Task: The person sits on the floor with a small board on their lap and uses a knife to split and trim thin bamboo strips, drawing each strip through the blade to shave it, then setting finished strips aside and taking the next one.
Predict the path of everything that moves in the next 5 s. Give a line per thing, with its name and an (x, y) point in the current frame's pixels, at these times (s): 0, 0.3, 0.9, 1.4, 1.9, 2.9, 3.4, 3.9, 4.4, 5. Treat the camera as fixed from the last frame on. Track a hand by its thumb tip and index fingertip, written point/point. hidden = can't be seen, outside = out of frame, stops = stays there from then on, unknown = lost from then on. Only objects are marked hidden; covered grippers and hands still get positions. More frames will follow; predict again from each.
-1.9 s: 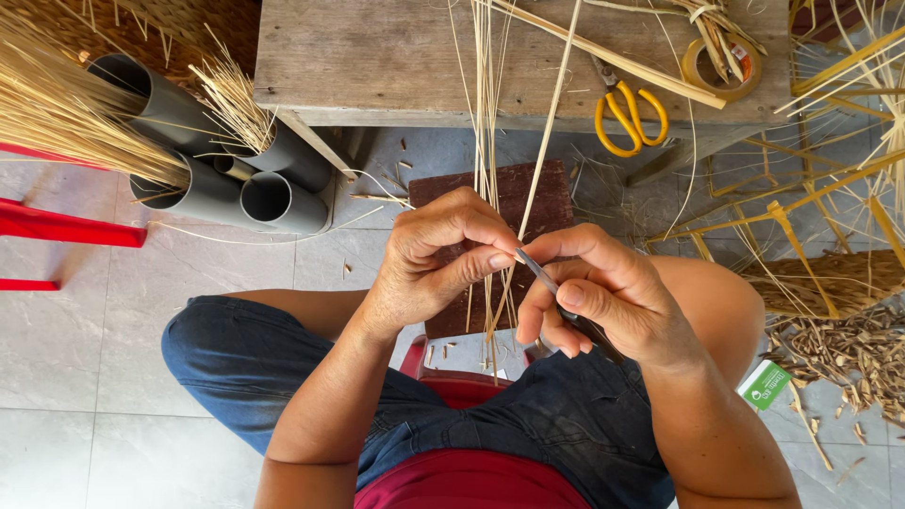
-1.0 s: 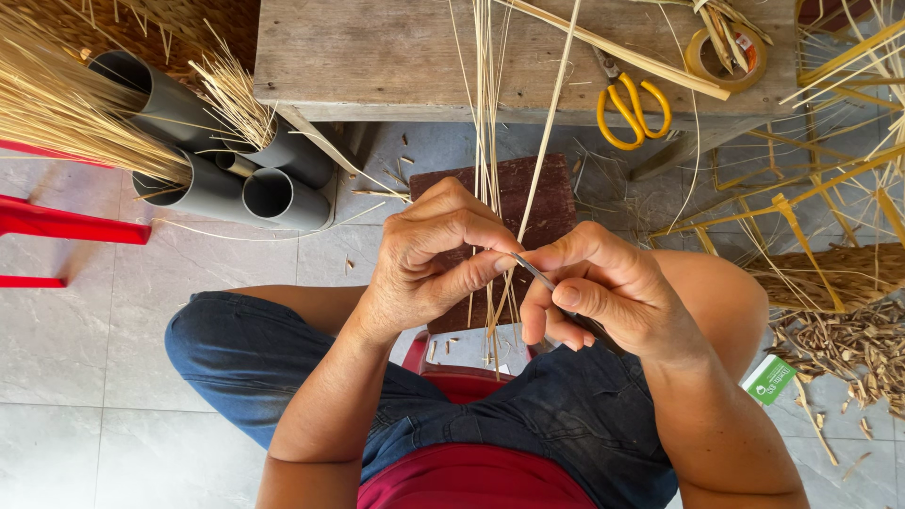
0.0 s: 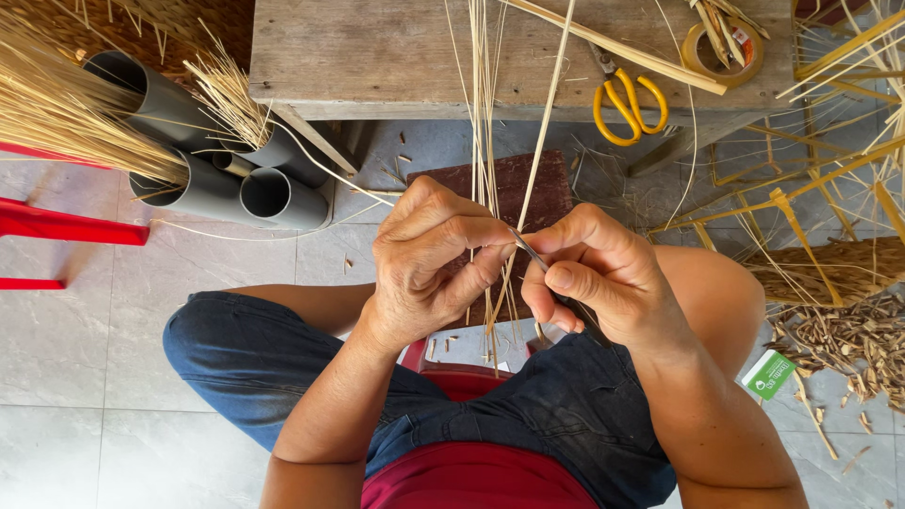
black-handled knife: (561, 288) (564, 287) (565, 281) (561, 279) (564, 283) (676, 384) (754, 454) (798, 205) (538, 275) (619, 217)
thin split bamboo strip: (385, 201) (385, 201) (392, 205) (400, 202) (387, 218) (422, 312) (425, 361) (458, 246) (483, 245) (515, 173)
left hand: (513, 247)/(506, 237) (508, 246)/(506, 235) (518, 248)/(515, 233) (525, 250)/(523, 236) (518, 255)/(518, 240) (492, 504)/(518, 486) (492, 433)/(493, 401) (436, 240)/(434, 232) (450, 245)/(445, 237) (458, 198)/(457, 195)

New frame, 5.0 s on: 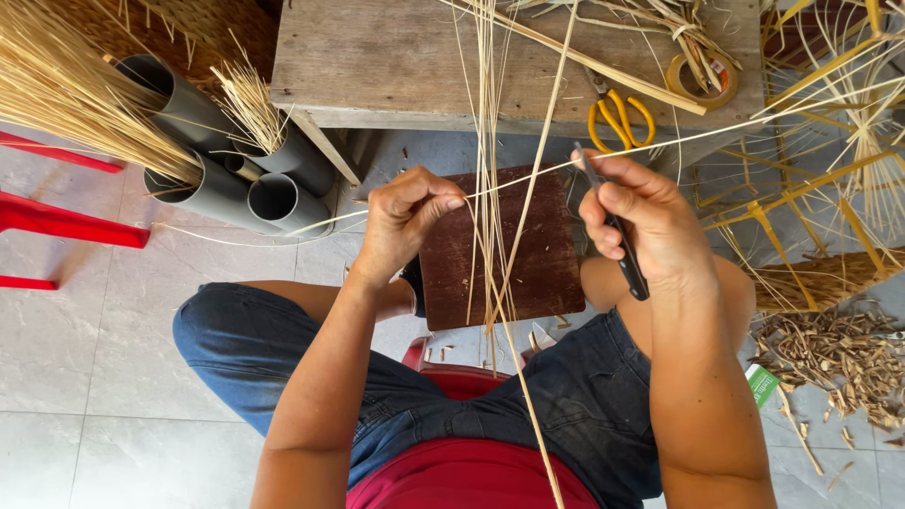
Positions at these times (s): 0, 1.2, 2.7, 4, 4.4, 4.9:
black-handled knife: (612, 223) (554, 250) (633, 119) (653, 135) (629, 143) (622, 142)
thin split bamboo strip: (516, 181) (522, 184) (436, 261) (497, 229) hidden hidden
left hand: (462, 203)/(461, 201) (475, 188)/(477, 181) (432, 270)/(438, 276) (474, 173)/(450, 154) (519, 211)/(457, 170) (482, 186)/(455, 159)
right hand: (606, 191)/(584, 163) (523, 212)/(501, 178) (625, 107)/(663, 54) (640, 90)/(631, 74) (610, 108)/(602, 91) (603, 115)/(596, 99)

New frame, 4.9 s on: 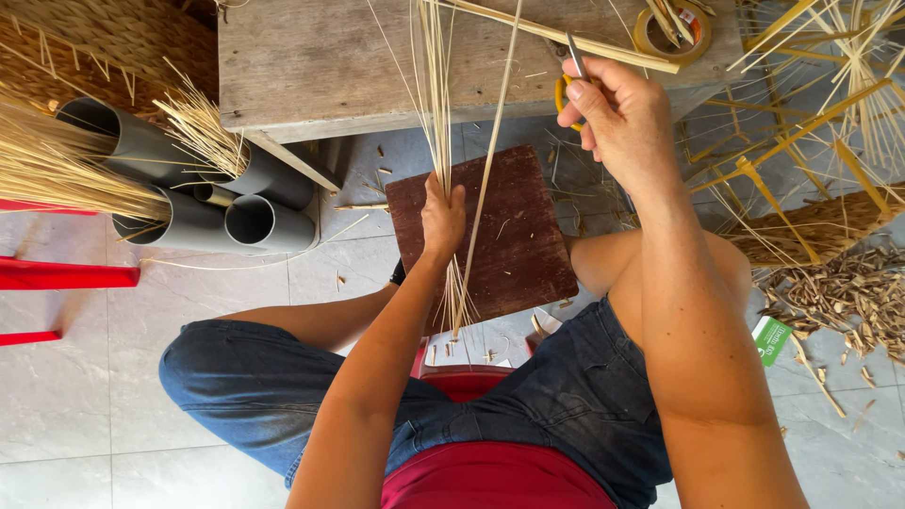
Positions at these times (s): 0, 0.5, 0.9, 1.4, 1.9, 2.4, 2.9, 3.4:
black-handled knife: (595, 113) (525, 196) (540, 188) (593, 166) (478, 286) (531, 339) (526, 427) (525, 425)
wide bamboo strip: (499, 113) (499, 113) (524, 106) (567, 166) (381, 403) hidden hidden hidden
left hand: (463, 175)/(431, 151) (468, 220)/(429, 194) (468, 223)/(464, 207) (460, 233)/(437, 202) (564, 416)/(607, 408) (492, 341)/(506, 316) (477, 353)/(472, 342) (482, 358)/(474, 348)
right hand: (571, 87)/(563, 70) (493, 176)/(501, 184) (505, 146)/(504, 153) (562, 133)/(550, 141) (440, 287)/(440, 297) (510, 286)/(490, 265) (527, 392)/(496, 327) (523, 391)/(497, 333)

